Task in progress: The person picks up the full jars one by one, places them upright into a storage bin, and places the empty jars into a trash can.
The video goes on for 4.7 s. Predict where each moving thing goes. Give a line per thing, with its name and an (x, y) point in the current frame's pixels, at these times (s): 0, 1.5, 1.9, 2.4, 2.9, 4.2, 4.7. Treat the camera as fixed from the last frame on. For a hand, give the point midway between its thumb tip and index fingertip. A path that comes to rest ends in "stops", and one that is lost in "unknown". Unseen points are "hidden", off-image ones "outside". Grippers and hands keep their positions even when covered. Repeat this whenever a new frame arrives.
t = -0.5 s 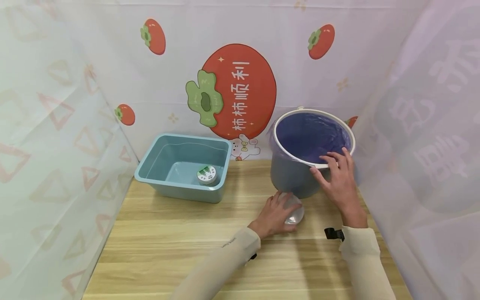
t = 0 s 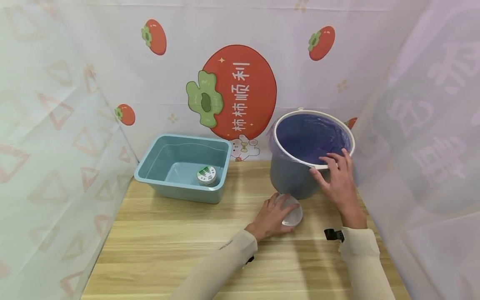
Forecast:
empty clear plastic jar: (291, 213) (266, 163) (289, 145) (312, 137) (312, 134) hidden hidden
left hand: (298, 218) (274, 166) (298, 150) (322, 141) (322, 136) (308, 143) (297, 145)

